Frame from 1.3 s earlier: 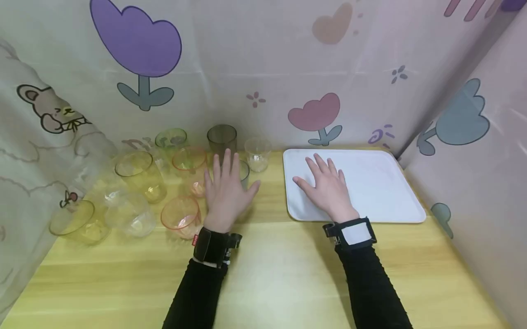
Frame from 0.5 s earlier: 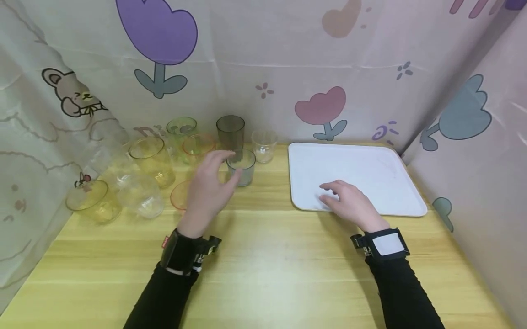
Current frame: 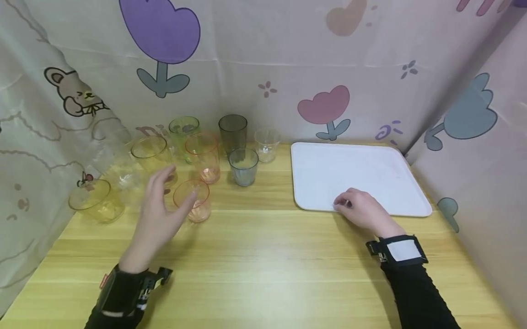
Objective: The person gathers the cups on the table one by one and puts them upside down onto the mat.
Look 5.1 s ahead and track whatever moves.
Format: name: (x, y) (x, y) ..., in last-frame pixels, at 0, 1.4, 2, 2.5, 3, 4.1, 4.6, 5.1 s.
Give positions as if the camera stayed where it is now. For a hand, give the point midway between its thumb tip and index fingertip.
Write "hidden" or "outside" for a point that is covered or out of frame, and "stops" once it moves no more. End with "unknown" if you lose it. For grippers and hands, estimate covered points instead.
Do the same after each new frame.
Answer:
short pink cup: (194, 200) (196, 200) (215, 178) (253, 168) (268, 172) (337, 129) (379, 137) (386, 149)
left hand: (186, 180) (195, 201) (211, 180) (250, 170) (267, 172) (307, 199) (310, 210) (312, 211)
right hand: (341, 208) (343, 212) (322, 185) (283, 175) (274, 178) (349, 126) (391, 125) (401, 139)

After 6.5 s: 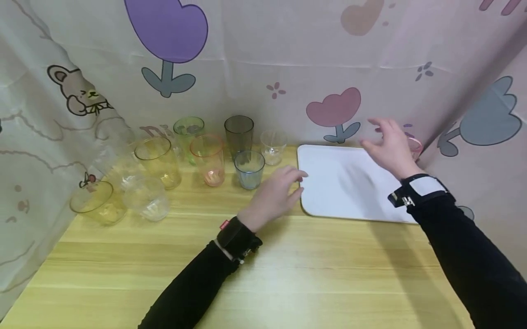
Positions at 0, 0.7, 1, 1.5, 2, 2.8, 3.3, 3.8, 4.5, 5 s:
tall pink cup: (209, 161) (209, 161) (209, 161) (209, 160) (207, 160) (206, 146) (227, 150) (258, 156) (277, 153) (331, 135)
left hand: (310, 184) (215, 144) (202, 150) (211, 157) (210, 157) (196, 141) (221, 146) (249, 151) (267, 152) (303, 174)
right hand: (373, 128) (312, 198) (312, 212) (315, 213) (315, 214) (312, 209) (298, 169) (280, 166) (300, 160) (351, 128)

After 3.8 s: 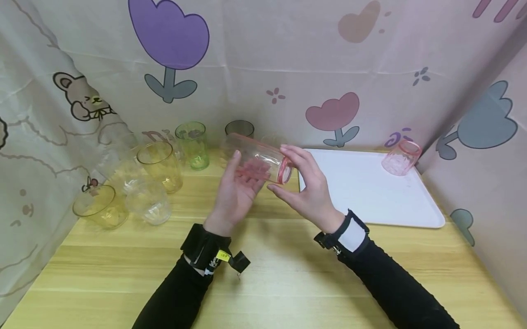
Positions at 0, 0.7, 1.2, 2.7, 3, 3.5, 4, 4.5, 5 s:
tall pink cup: (258, 159) (276, 156) (327, 139) (395, 167) (402, 171) (409, 173) (410, 175) stops
left hand: (249, 154) (267, 155) (302, 177) (319, 218) (319, 218) (319, 217) (320, 219) (320, 214) (299, 176)
right hand: (280, 169) (300, 163) (349, 131) (414, 143) (422, 151) (434, 154) (434, 156) (426, 135) (367, 140)

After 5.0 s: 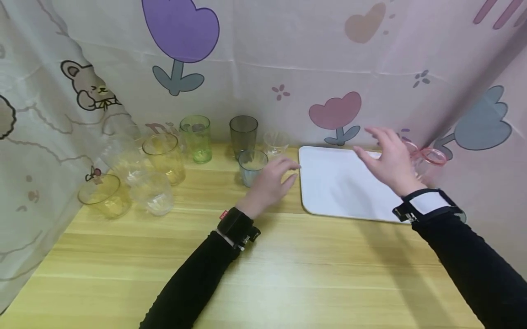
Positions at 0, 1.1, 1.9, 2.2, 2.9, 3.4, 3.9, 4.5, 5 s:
short blue cup: hidden (254, 167) (255, 166) (258, 162) (277, 156) (286, 158) (297, 153) (336, 148) (370, 166)
left hand: (303, 172) (253, 166) (254, 165) (257, 160) (270, 152) (278, 154) (295, 161) (313, 196) (319, 211)
right hand: (369, 138) (309, 209) (311, 210) (311, 184) (299, 161) (292, 164) (307, 158) (351, 149) (379, 160)

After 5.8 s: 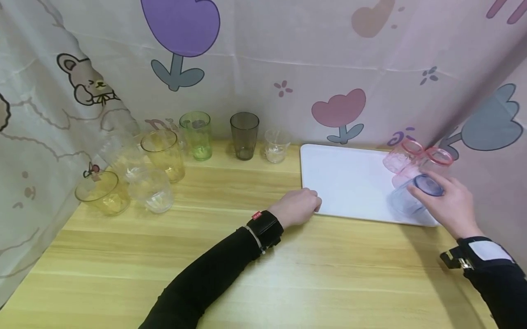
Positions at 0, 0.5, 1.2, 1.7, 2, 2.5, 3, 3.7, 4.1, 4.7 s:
short blue cup: (416, 196) (427, 202) (431, 206) (435, 203) stops
left hand: (318, 212) (317, 212) (318, 213) (318, 202) (307, 176) (262, 142) (242, 129) (245, 127) (242, 127) (232, 123)
right hand: (426, 181) (438, 187) (446, 187) (416, 169) (375, 167) (321, 188) (309, 207) (313, 211) (312, 211) (310, 189)

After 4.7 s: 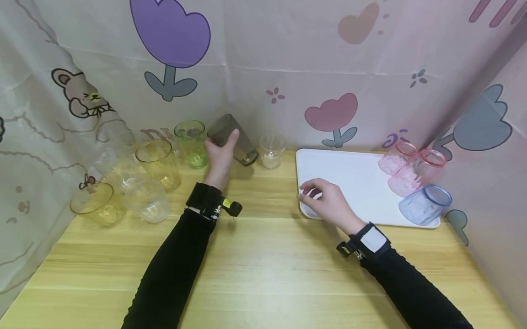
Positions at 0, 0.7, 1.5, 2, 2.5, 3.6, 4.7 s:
tall dark gray cup: (233, 140) (264, 155) (287, 168) (300, 156) (323, 148) (366, 149) (372, 152)
left hand: (226, 130) (249, 144) (275, 158) (286, 164) (317, 203) (314, 217) (314, 216)
right hand: (304, 194) (299, 165) (298, 171) (316, 156) (337, 137) (378, 130) (390, 128)

